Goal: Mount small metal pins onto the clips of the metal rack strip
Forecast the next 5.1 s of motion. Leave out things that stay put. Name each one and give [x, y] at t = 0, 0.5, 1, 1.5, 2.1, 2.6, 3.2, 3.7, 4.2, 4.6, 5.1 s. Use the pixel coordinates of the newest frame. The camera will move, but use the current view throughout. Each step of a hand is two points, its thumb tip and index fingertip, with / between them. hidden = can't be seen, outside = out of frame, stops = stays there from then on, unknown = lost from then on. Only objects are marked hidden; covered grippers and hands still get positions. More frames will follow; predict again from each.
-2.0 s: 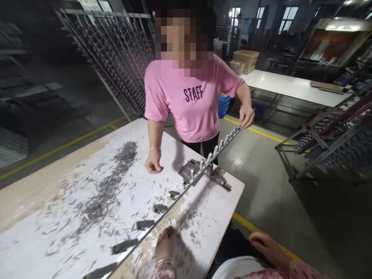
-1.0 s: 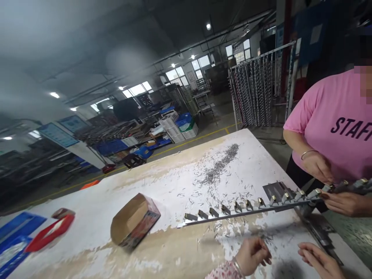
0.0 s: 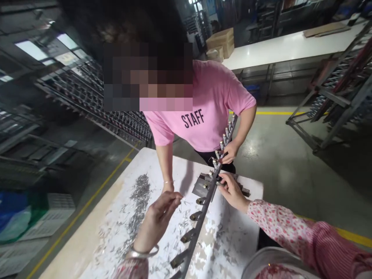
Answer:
small metal pin: [182, 196] [203, 170] [208, 171] [212, 172] hidden hidden hidden hidden hidden hidden hidden
small metal pin: hidden hidden hidden hidden hidden hidden [190, 199] [207, 187] hidden hidden hidden
left hand: [179, 201]/[182, 199] [201, 171]/[201, 171] [205, 170]/[208, 171] [207, 175]/[211, 173] [139, 228]/[140, 224] [192, 213]/[191, 209] [188, 198]/[188, 199] [204, 186]/[203, 186] [191, 186]/[191, 181] [187, 205]/[186, 205] [187, 201]/[188, 202]
right hand: [221, 186]/[219, 176] [208, 182]/[211, 174] [210, 181]/[210, 178] [210, 180]/[211, 176] [216, 197]/[213, 187] [215, 195]/[214, 187] [210, 192]/[214, 188] [211, 194]/[215, 191] [214, 195]/[215, 187] [217, 211]/[213, 200] [210, 214]/[212, 202]

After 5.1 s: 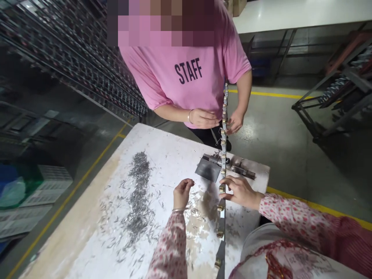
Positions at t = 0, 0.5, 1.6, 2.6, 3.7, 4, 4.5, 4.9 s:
small metal pin: [193, 182] [218, 188] hidden hidden hidden hidden hidden hidden
small metal pin: hidden hidden hidden hidden [198, 196] [210, 224] [224, 233] hidden
left hand: [191, 182]/[191, 182] [211, 190]/[214, 189] [195, 196]/[196, 194] [215, 210]/[220, 210] [197, 197]/[197, 196] [204, 228]/[205, 224] [219, 238]/[223, 236] [195, 209]/[196, 203]
right hand: [219, 197]/[220, 184] [220, 192]/[222, 189] [229, 214]/[225, 200] [221, 207]/[224, 203] [224, 236]/[222, 217] [221, 231]/[222, 216] [224, 228]/[227, 220] [228, 234]/[227, 216]

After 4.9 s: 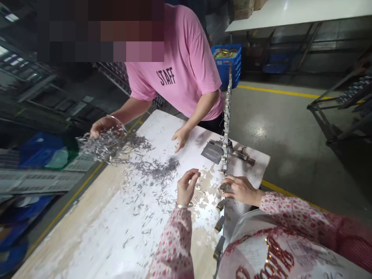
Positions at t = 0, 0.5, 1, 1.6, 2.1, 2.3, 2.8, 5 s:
small metal pin: hidden hidden hidden [199, 197] [215, 206] [217, 209] [218, 209] hidden
left hand: [197, 175]/[198, 172] [203, 193]/[204, 190] [206, 191]/[205, 191] [195, 200]/[193, 196] [211, 209]/[211, 207] [211, 212]/[215, 211] [213, 214]/[218, 213] unknown
right hand: [221, 196]/[222, 184] [229, 202]/[229, 198] [228, 205]/[225, 196] [221, 212]/[222, 198] [222, 206]/[223, 202] [220, 207]/[222, 202] [218, 208]/[222, 202] [231, 226]/[232, 216]

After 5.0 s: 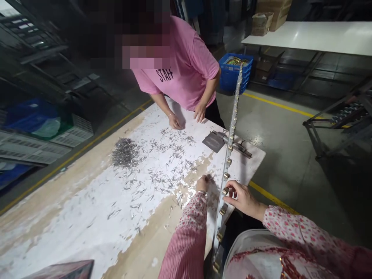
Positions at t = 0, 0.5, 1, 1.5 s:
small metal pin: hidden [194, 187] [196, 189] [218, 197]
right hand: [224, 198]/[226, 189] [220, 196]/[222, 188] [226, 196]/[226, 189] [232, 206]/[225, 188]

